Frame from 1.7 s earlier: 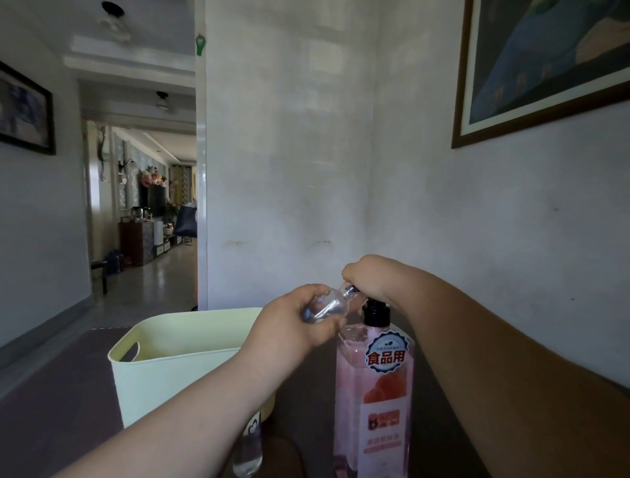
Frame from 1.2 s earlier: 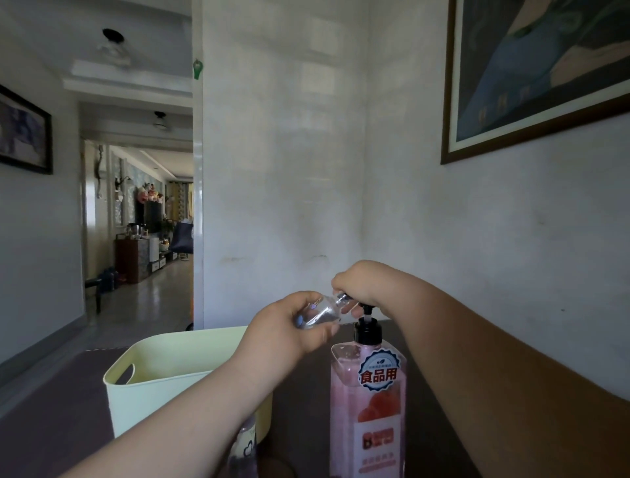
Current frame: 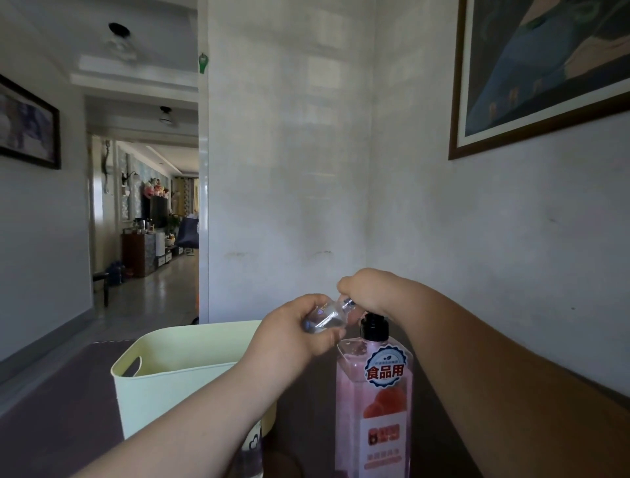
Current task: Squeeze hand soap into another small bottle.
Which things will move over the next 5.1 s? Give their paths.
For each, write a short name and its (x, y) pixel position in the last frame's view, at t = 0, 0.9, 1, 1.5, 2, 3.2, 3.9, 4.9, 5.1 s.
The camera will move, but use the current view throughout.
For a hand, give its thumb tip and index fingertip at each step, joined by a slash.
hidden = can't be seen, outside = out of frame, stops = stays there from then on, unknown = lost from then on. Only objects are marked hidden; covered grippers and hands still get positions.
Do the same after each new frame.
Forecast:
right hand: (345, 288)/(343, 297) (341, 283)/(343, 300) (343, 290)/(344, 306) (335, 270)/(340, 291) (345, 293)/(349, 308) stops

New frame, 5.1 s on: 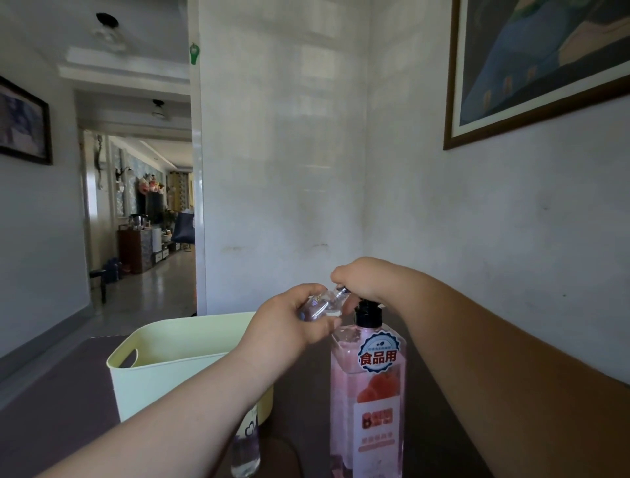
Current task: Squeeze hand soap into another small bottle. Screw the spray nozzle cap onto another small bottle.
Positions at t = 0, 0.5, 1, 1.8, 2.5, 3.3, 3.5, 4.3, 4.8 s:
small clear plastic bottle: (321, 306) (321, 302) (321, 303) (321, 304) (321, 308) (213, 356) (104, 425) outside outside
white spray nozzle cap: hidden hidden hidden hidden hidden outside outside (153, 477) (163, 408)
left hand: (339, 319)/(333, 293) (339, 316)/(332, 291) (339, 313)/(332, 287) (339, 316)/(333, 292) (341, 319)/(332, 298) (234, 370)/(218, 347) (129, 437)/(114, 413) outside outside
right hand: (339, 280)/(341, 294) (337, 278)/(339, 296) (333, 267)/(337, 288) (339, 274)/(336, 291) (341, 272)/(340, 293) (236, 270)/(242, 251) (161, 378)/(169, 358) outside (154, 415)/(146, 428)

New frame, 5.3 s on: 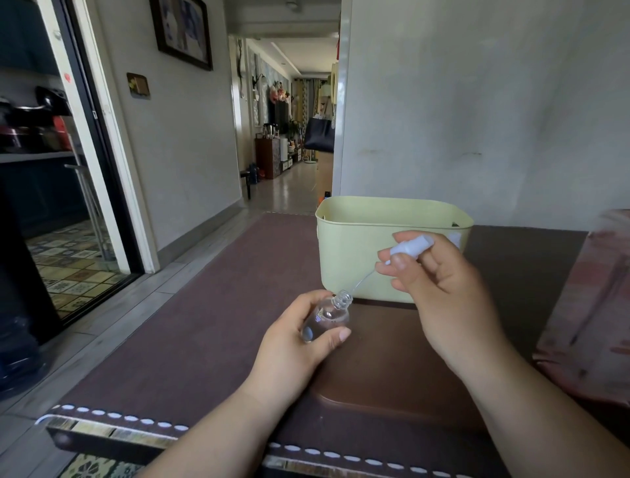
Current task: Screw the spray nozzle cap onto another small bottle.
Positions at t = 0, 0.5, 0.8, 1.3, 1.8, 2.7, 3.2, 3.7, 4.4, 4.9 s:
small clear plastic bottle: (327, 316) (326, 320) (336, 290) (338, 298) (338, 300) (338, 302) stops
white spray nozzle cap: (411, 247) (356, 291) (370, 261) (369, 273) (367, 274) (371, 275) (370, 280) (368, 278) (364, 279) (372, 280)
left hand: (348, 333)/(339, 301) (353, 336)/(342, 299) (363, 305)/(343, 286) (361, 310)/(350, 288) (360, 311)/(349, 288) (361, 317)/(350, 293) stops
right hand: (399, 256)/(391, 266) (348, 298)/(340, 297) (351, 263)/(348, 274) (362, 278)/(359, 272) (366, 276)/(362, 260) (359, 282)/(358, 273) (356, 285)/(354, 289) (360, 284)/(355, 276) (357, 287)/(351, 280) (357, 287)/(355, 285)

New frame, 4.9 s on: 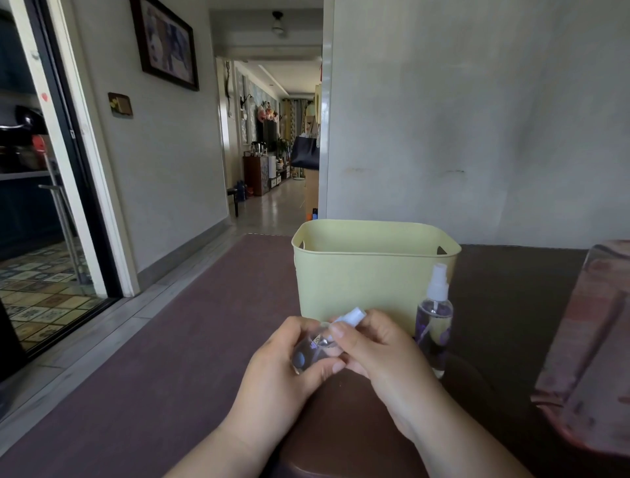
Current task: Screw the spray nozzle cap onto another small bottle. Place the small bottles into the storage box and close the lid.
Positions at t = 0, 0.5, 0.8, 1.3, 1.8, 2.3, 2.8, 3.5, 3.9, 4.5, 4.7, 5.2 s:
small clear plastic bottle: (314, 350) (311, 349) (313, 349) (329, 238) (393, 248) hidden hidden hidden hidden hidden hidden hidden
white spray nozzle cap: (349, 319) (343, 321) (346, 322) (352, 197) hidden hidden hidden hidden hidden hidden hidden hidden
small spray bottle with heart label: (434, 322) (434, 322) (434, 322) (434, 322) (434, 322) (434, 322) (434, 322) (434, 327) (431, 269) hidden hidden hidden
left hand: (343, 364)/(326, 336) (340, 363)/(322, 335) (341, 363)/(324, 335) (355, 240)/(343, 221) (404, 238)/(398, 253) (391, 277)/(385, 279) (399, 271)/(394, 273) (449, 326)/(439, 283) (454, 275)/(437, 262) (376, 271)/(366, 274) (370, 276)/(363, 281) (385, 271)/(376, 274)
right hand: (333, 327)/(332, 324) (334, 334)/(326, 328) (333, 332)/(325, 325) (428, 205)/(421, 187) (441, 220)/(436, 219) (434, 237)/(426, 224) (440, 241)/(431, 226) (438, 250)/(426, 235) (440, 248)/(429, 239) (443, 252)/(431, 233) (444, 253)/(433, 233) (433, 236)/(434, 231)

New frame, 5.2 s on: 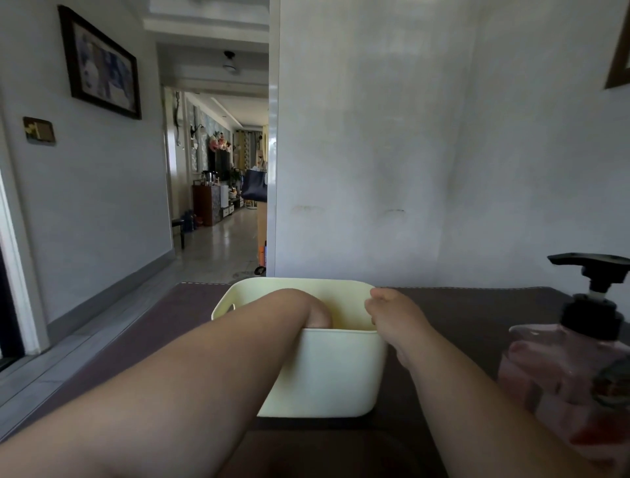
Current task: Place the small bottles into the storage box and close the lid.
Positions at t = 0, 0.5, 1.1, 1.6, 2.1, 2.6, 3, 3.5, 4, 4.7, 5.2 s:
pale green storage box: (315, 355) (315, 355) (315, 355) (315, 355) (315, 355) (304, 367) (304, 365) (304, 321) (303, 305) stops
brown box lid: (315, 455) (315, 455) outside (301, 347) (307, 288) (305, 302) (304, 302) (303, 276) (303, 266) stops
left hand: (322, 336)/(314, 337) (264, 296)/(263, 298) outside (206, 378)/(204, 327) (249, 276)/(248, 271) (243, 297)/(243, 286) (243, 293)/(244, 284) (255, 267)/(257, 263) (261, 256)/(262, 253) (339, 334)/(320, 299) outside/(532, 397)
right hand: (368, 298)/(370, 289) (396, 314)/(403, 325) outside/(394, 459) (393, 347)/(385, 324) (360, 266)/(360, 284) (350, 292)/(356, 284) (356, 292)/(358, 296) (350, 265)/(345, 264) (344, 255)/(342, 259) (363, 337)/(363, 304) outside

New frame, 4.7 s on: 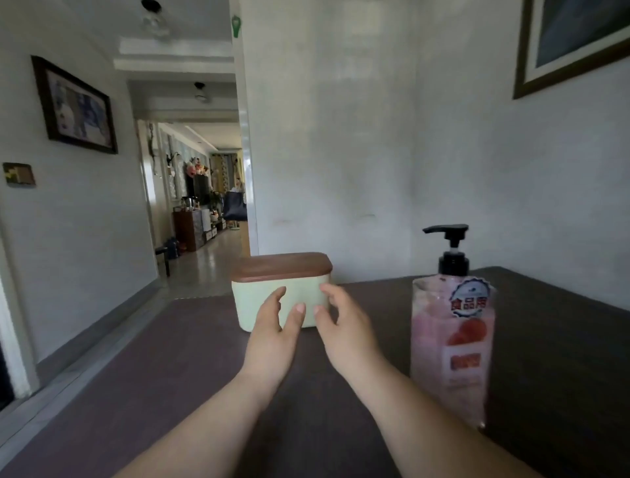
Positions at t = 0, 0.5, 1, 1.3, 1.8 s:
pink soap pump bottle: (453, 340) (453, 340) (446, 342) (419, 316) (368, 276)
left hand: (300, 303)/(286, 283) (472, 372)/(424, 322) (457, 357)/(441, 319) (427, 323)/(418, 297) (368, 281)/(362, 268)
right hand: (318, 304)/(319, 282) (474, 352)/(479, 328) (454, 347)/(442, 333) (422, 318)/(413, 307) (372, 279)/(371, 273)

